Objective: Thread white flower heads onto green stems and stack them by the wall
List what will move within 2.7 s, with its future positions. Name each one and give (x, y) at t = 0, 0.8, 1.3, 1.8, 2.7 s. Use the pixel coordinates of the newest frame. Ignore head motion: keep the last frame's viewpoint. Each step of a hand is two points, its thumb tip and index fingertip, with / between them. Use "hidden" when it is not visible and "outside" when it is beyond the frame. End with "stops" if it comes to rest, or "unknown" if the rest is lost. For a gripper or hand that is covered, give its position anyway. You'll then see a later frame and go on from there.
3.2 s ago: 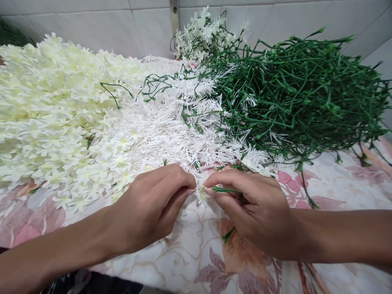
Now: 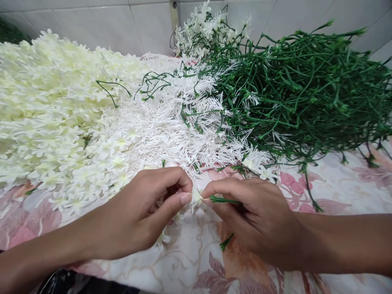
green plastic stem: (224, 201) (223, 203) (217, 203) (215, 208) (212, 202)
left hand: (191, 191)/(186, 205) (189, 192)/(186, 204) (191, 196)/(189, 204) (194, 197)/(198, 207) (181, 198)/(189, 208)
right hand: (210, 197)/(201, 201) (213, 198)/(200, 203) (207, 201)/(201, 203) (214, 206)/(219, 227) (212, 203)/(210, 218)

